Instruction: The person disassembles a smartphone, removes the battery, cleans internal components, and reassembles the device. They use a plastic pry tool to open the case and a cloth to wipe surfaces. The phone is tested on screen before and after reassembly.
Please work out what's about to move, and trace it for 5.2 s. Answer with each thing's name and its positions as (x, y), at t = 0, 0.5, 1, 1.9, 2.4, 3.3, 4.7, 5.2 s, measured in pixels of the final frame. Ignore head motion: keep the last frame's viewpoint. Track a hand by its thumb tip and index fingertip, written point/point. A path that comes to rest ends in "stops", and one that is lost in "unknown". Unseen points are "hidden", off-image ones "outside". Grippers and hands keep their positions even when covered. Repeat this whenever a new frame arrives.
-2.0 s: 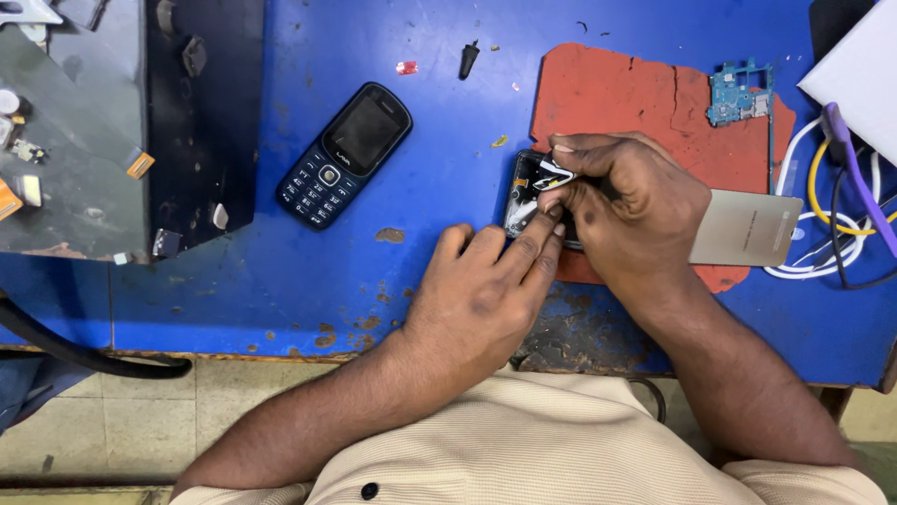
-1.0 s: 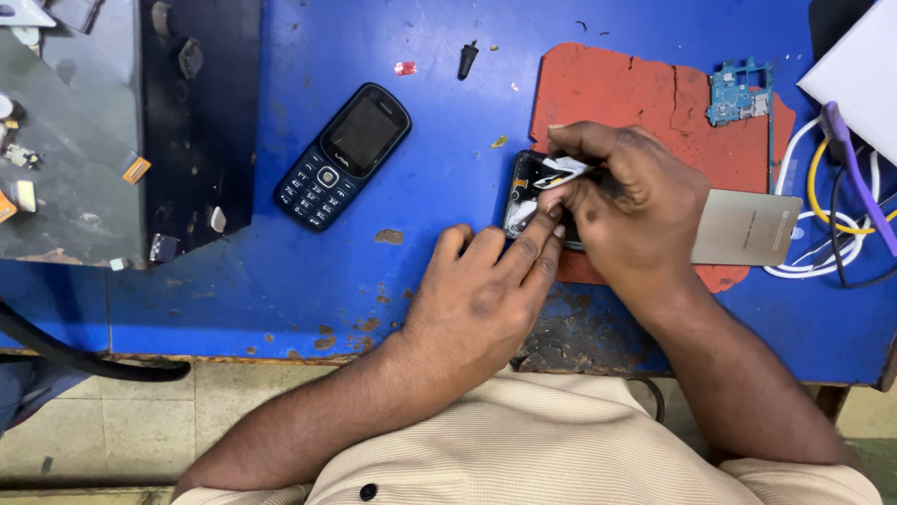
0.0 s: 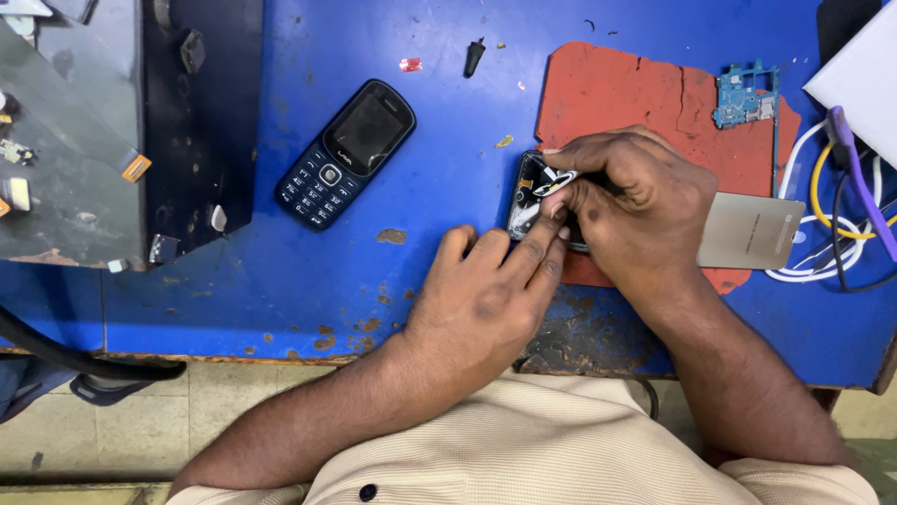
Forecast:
crumpled white glue tube with black nozzle: (555, 180) (555, 179) (559, 178) (578, 180) (587, 182) (594, 183) (600, 185) (609, 186)
right hand: (544, 176)/(566, 170) (544, 176)/(566, 167) (558, 171)/(571, 164) (573, 176)/(596, 176) (585, 180)/(599, 171) (584, 180)/(606, 167) (596, 180)/(612, 175) (596, 183)/(621, 175)

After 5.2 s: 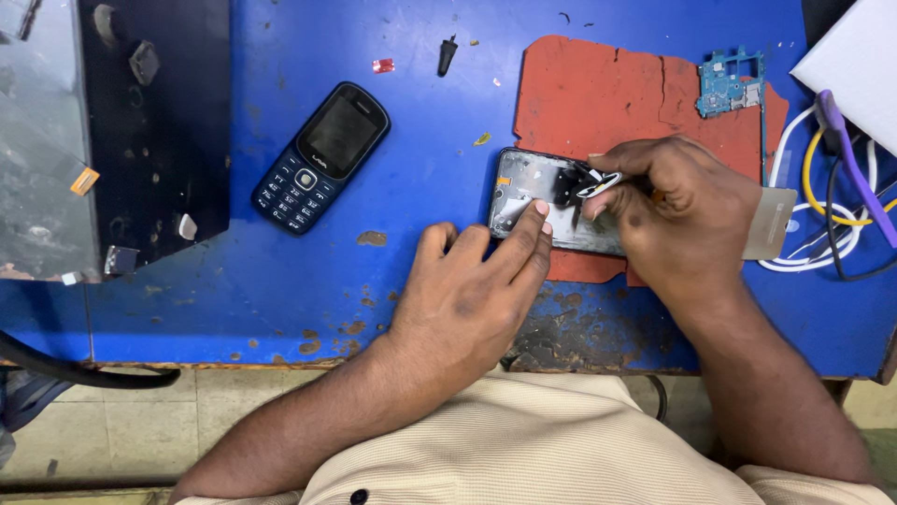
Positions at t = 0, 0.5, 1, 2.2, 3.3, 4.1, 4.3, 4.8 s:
crumpled white glue tube with black nozzle: (598, 182) (607, 183) (617, 185) (664, 195) (690, 201) (619, 182) (557, 177) (533, 173)
left hand: (512, 283)/(538, 238) (510, 287)/(537, 235) (509, 287)/(538, 234) (509, 288)/(540, 236) (506, 292)/(541, 234) (511, 287)/(542, 228) (517, 295)/(522, 251) (506, 299)/(506, 263)
right hand: (586, 179)/(610, 170) (598, 178)/(620, 172) (619, 175)/(634, 180) (660, 195)/(689, 198) (672, 197)/(704, 190) (612, 189)/(622, 156) (560, 179)/(566, 153) (530, 167)/(541, 150)

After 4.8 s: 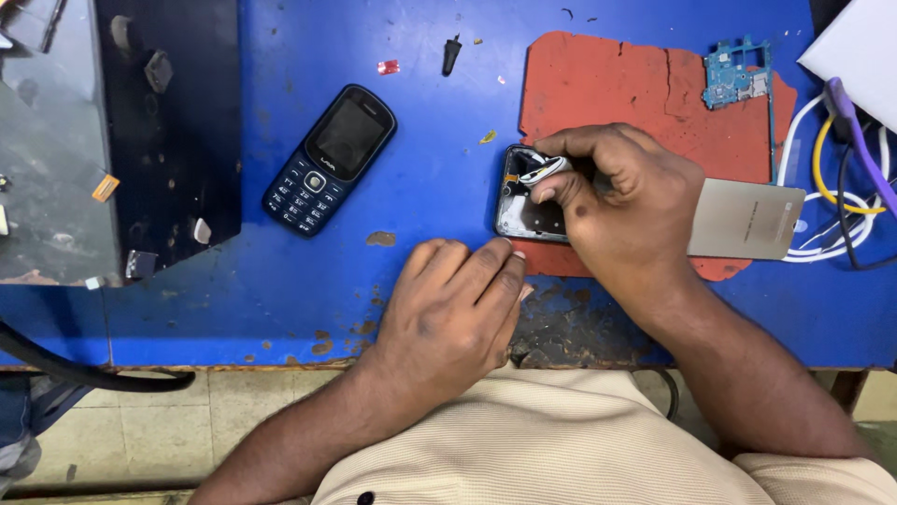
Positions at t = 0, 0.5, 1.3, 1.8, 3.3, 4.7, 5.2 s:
crumpled white glue tube with black nozzle: (542, 170) (539, 174) (537, 175) (536, 181) (535, 211) (523, 238) (530, 239)
right hand: (539, 164)/(550, 147) (545, 167)/(546, 152) (543, 166)/(545, 159) (546, 172)/(543, 163) (538, 203)/(539, 185) (534, 228)/(524, 212) (545, 227)/(528, 218)

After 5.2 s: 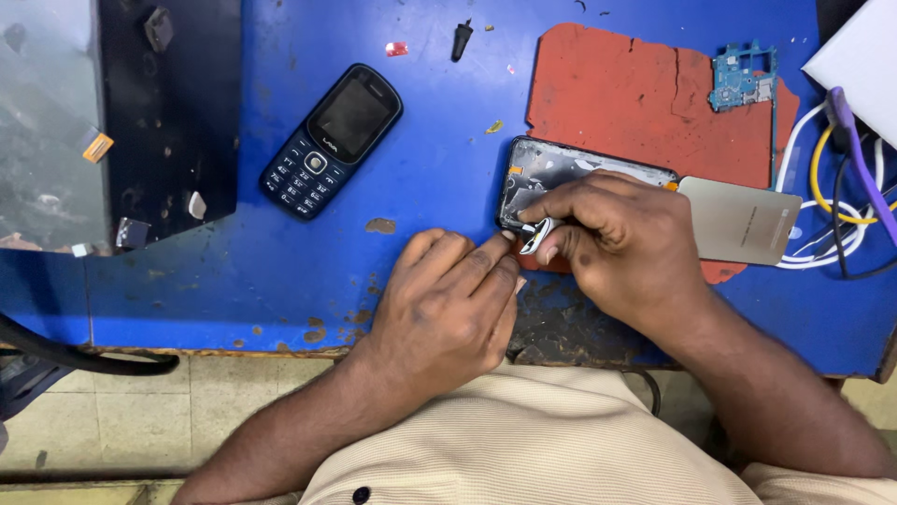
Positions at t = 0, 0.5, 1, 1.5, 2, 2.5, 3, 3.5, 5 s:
crumpled white glue tube with black nozzle: (537, 234) (548, 233) (547, 230) (543, 232) (556, 236) (579, 242) (602, 246) (625, 252) (831, 233)
left hand: (513, 288)/(509, 260) (510, 286)/(508, 262) (492, 291)/(492, 275) (500, 294)/(496, 278) (497, 295)/(495, 279) (500, 297)/(497, 277) (504, 291)/(503, 275) (501, 292)/(498, 275) (505, 275)/(497, 278)
right hand: (551, 223)/(536, 213) (571, 219)/(541, 208) (573, 217)/(539, 210) (563, 219)/(535, 212) (585, 224)/(552, 215) (610, 231)/(575, 223) (626, 237)/(597, 226) (654, 240)/(626, 230) (795, 235)/(802, 208)

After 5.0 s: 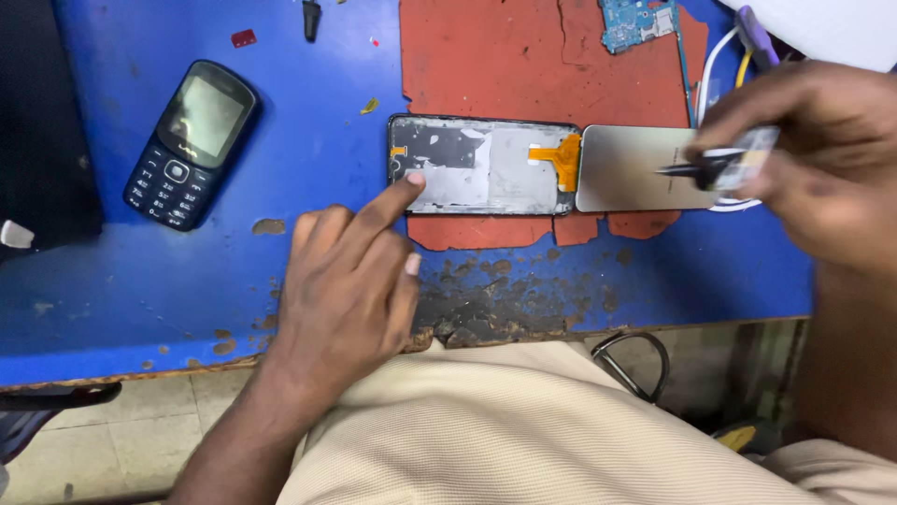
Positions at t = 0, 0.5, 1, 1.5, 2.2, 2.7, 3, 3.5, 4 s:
crumpled white glue tube with black nozzle: (732, 164) (751, 207) (769, 244) (684, 183) (649, 190) (603, 207) (604, 206) (609, 201) (610, 199)
smartphone display panel with metallic back: (648, 168) (712, 160) (842, 112) (620, 123) (544, 123) (548, 133) (539, 134) (537, 130) (531, 132)
left hand: (406, 260)/(395, 265) (600, 209)/(636, 144) (634, 173)/(731, 57) (546, 224)/(574, 12) (526, 228)/(543, 23) (499, 235)/(525, 57) (492, 234)/(520, 57) (494, 238)/(521, 58) (501, 232)/(517, 60)
right hand: (694, 172)/(700, 141) (767, 190)/(779, 180) (795, 259)/(806, 210) (694, 217)/(711, 161) (637, 199)/(633, 163) (597, 211)/(596, 183) (600, 210)/(596, 181) (603, 205)/(601, 178) (604, 199)/(604, 172)

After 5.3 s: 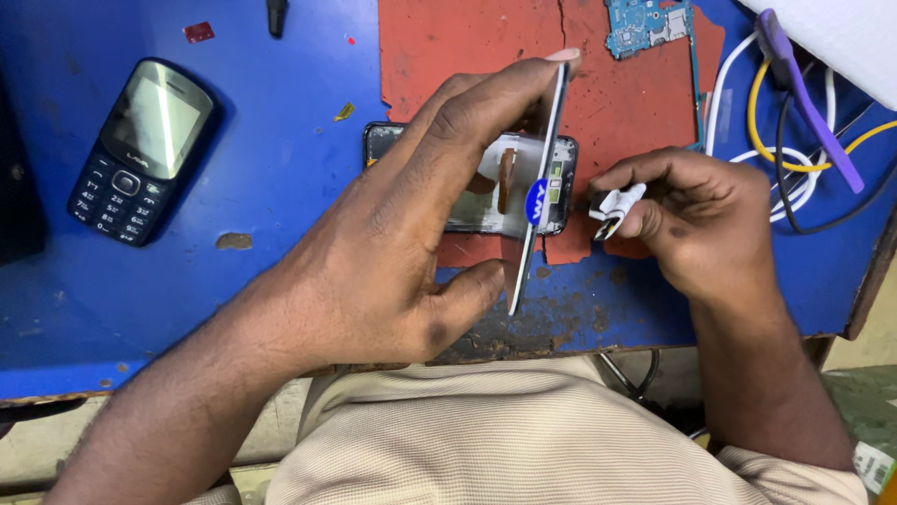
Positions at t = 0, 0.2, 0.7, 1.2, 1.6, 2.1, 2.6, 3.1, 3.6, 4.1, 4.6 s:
crumpled white glue tube with black nozzle: (615, 208) (619, 203) (618, 200) (618, 195) (618, 191) (621, 183) (624, 176) (622, 175) (627, 166) (629, 158) (626, 158)
smartphone display panel with metallic back: (534, 188) (535, 190) (532, 193) (532, 198) (527, 203) (528, 206) (526, 211) (524, 213) (531, 213) (533, 218) (535, 221)
left hand: (492, 261)/(534, 76) (497, 261)/(540, 77) (490, 264)/(537, 67) (483, 270)/(536, 84) (486, 272)/(542, 77) (473, 275)/(533, 93) (472, 278)/(534, 97) (466, 282)/(536, 90) (471, 278)/(538, 99) stops
right hand: (613, 209)/(609, 183) (616, 204)/(611, 178) (618, 199)/(612, 175) (619, 196)/(614, 170) (616, 190)/(612, 162) (621, 185)/(618, 158) (619, 183)/(621, 154) (619, 178)/(621, 149) (621, 169)/(626, 142) (622, 161)/(627, 137) (621, 157)/(625, 133)

